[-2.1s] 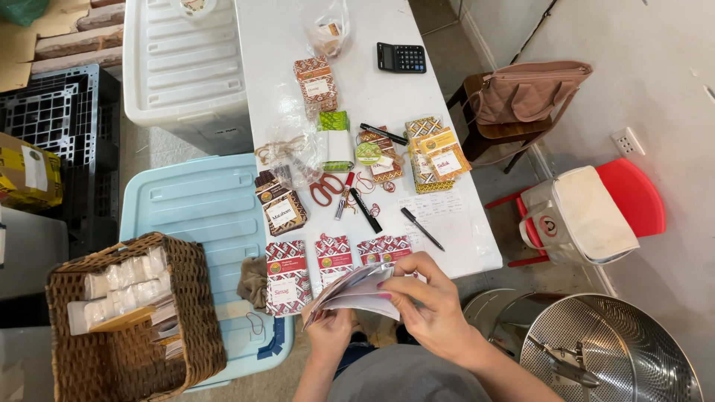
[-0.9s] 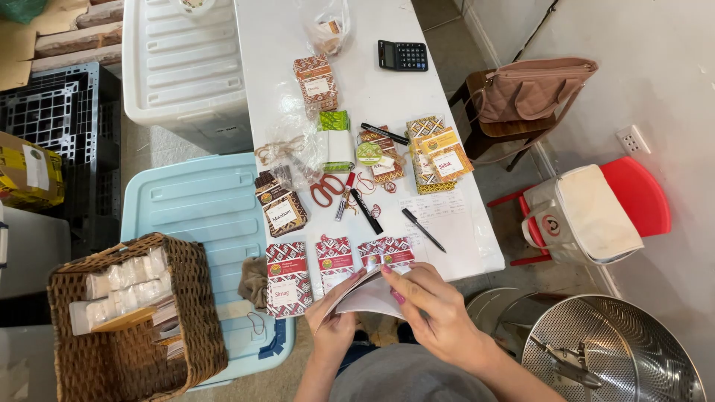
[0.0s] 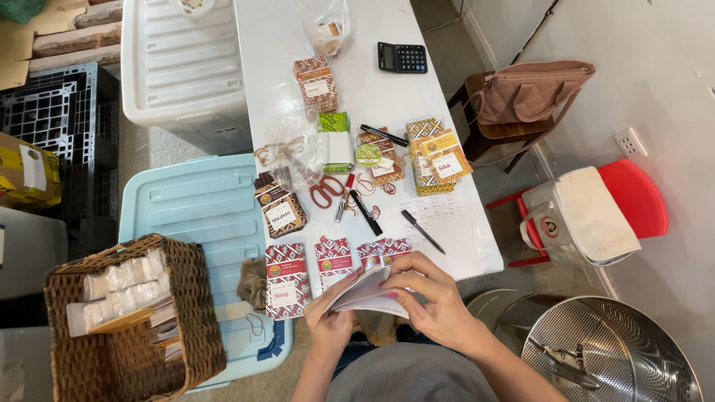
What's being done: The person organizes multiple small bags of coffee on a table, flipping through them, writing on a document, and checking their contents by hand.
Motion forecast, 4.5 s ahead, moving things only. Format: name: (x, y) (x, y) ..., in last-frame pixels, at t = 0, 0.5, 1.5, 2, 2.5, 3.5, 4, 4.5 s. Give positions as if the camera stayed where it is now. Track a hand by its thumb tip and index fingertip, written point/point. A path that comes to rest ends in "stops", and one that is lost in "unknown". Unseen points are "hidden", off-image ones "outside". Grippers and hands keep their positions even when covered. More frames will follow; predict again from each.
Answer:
left hand: (353, 290)/(354, 276) (353, 291)/(349, 275) (363, 295)/(369, 281) (365, 293)/(363, 283) (360, 297)/(352, 286) (354, 298)/(336, 285) (353, 295)/(336, 281) (355, 298)/(343, 285)
right hand: (391, 289)/(382, 285) (391, 294)/(383, 276) (383, 282)/(386, 276) (384, 280)/(381, 279) (376, 288)/(381, 265) (385, 301)/(378, 295) (380, 291)/(373, 272) (382, 298)/(378, 282)

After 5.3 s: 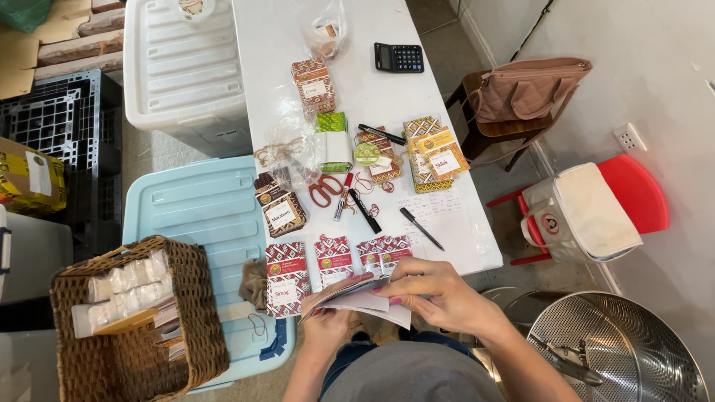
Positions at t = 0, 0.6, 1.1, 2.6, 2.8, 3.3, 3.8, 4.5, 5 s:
bunch of red patterned coffee bags: (353, 298) (356, 278) (340, 266) (381, 286) (383, 284) (394, 277) (382, 266) (359, 256) (352, 253)
red patterned coffee bag: hidden hidden (394, 261) (406, 253) stops
left hand: (356, 292)/(360, 280) (365, 285)/(365, 291) (353, 272)/(360, 278) (385, 289)/(385, 284) (388, 285)/(383, 280) (392, 284)/(392, 272) (371, 271)/(370, 263) (360, 263)/(362, 268) (351, 256)/(354, 265)
right hand: (397, 293)/(377, 294) (406, 269)/(370, 275) (397, 263)/(391, 258) (409, 264)/(422, 243) (414, 264)/(412, 255) (413, 268)/(405, 262) (402, 258)/(397, 251) (405, 249)/(406, 222) (374, 289)/(384, 272)

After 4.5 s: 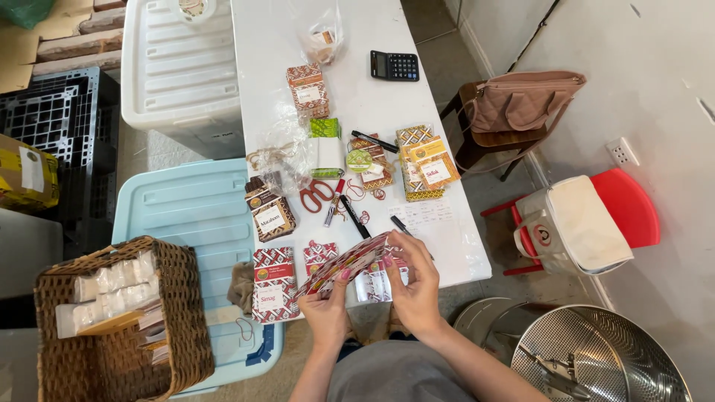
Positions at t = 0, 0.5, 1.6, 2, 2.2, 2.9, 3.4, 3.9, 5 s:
bunch of red patterned coffee bags: (344, 266) (337, 262) (350, 257) (354, 260) (358, 260) (362, 261) (355, 257) (359, 259) (362, 269)
left hand: (346, 272)/(347, 278) (337, 265)/(340, 274) (349, 265)/(343, 263) (343, 263)/(340, 266) (339, 262)/(342, 260) (344, 263)/(344, 248) (342, 261)/(342, 259) (345, 261)/(346, 258) (352, 266)/(351, 263)
right hand: (390, 260)/(392, 233) (354, 301)/(366, 283) (360, 279)/(370, 249) (385, 243)/(398, 245) (388, 240)/(404, 241) (391, 244)/(407, 244) (382, 253)/(386, 247) stops

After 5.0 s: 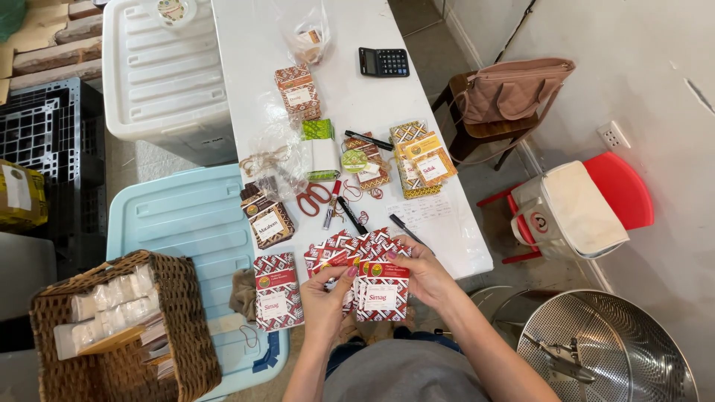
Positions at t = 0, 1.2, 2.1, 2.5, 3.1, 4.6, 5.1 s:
bunch of red patterned coffee bags: (364, 272) (373, 278) (368, 289) (384, 279) (391, 300) (413, 296) (393, 245)
slim black pen: (407, 231) (407, 231) (407, 231) (407, 231) (439, 228) (462, 197) (461, 202)
left hand: (354, 270)/(354, 267) (372, 293)/(336, 268) (366, 296)/(346, 314) (381, 293)/(345, 269) (390, 304)/(384, 296) (413, 299)/(403, 290) (397, 252)/(382, 243)
right hand: (386, 257)/(386, 246) (392, 265)/(393, 255) (406, 297)/(408, 276) (405, 267)/(408, 256) (425, 257)/(429, 254) (432, 216)/(440, 233) (432, 216)/(437, 232)

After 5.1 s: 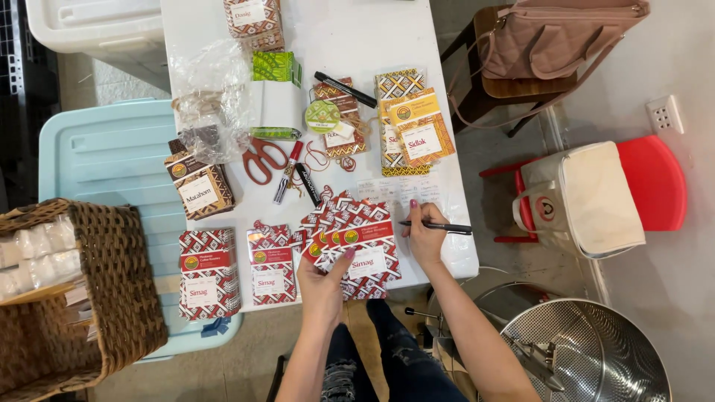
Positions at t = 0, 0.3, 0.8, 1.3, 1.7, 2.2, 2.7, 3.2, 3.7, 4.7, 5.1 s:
bunch of red patterned coffee bags: (351, 242) (351, 235) (355, 270) stops
left hand: (353, 253)/(336, 237) (357, 246)/(334, 227) (354, 274)/(341, 265) stops
right hand: (413, 203)/(416, 224) (412, 201)/(412, 224) (405, 202)/(420, 227) (405, 203)/(417, 228) (409, 202)/(420, 226) (414, 202)/(423, 227) (416, 202)/(421, 227) (416, 202)/(423, 227) (418, 201)/(423, 227) (421, 201)/(424, 226) (410, 188)/(421, 212)

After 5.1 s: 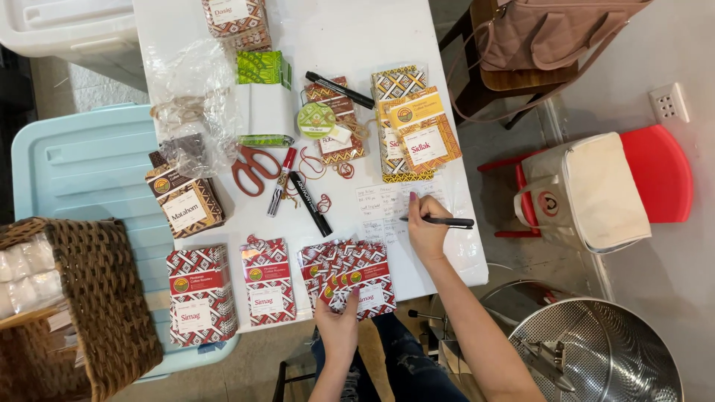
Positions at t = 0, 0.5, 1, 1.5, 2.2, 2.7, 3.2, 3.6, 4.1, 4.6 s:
bunch of red patterned coffee bags: (356, 280) (355, 280) (355, 279) (355, 280) (355, 280) (355, 280) (356, 281) (356, 280) (354, 280) (349, 301)
slim black pen: (438, 220) (434, 221) (436, 222) (435, 222) (435, 222) (447, 219) (433, 222) (441, 224) (447, 215) (414, 242)
left hand: (355, 290)/(340, 279) (354, 292)/(342, 283) (355, 290)/(342, 282) (355, 291)/(342, 281) (355, 291)/(342, 282) (355, 290)/(340, 280) (354, 291)/(342, 282) (354, 292)/(341, 282) (354, 291)/(340, 281) (349, 309)/(336, 299)
right hand: (413, 195)/(426, 221) (411, 196)/(421, 221) (415, 194)/(424, 221) (416, 195)/(423, 222) (416, 195)/(424, 222) (425, 191)/(431, 220) (412, 197)/(423, 223) (421, 196)/(428, 223) (426, 192)/(431, 219) (412, 252)/(415, 253)

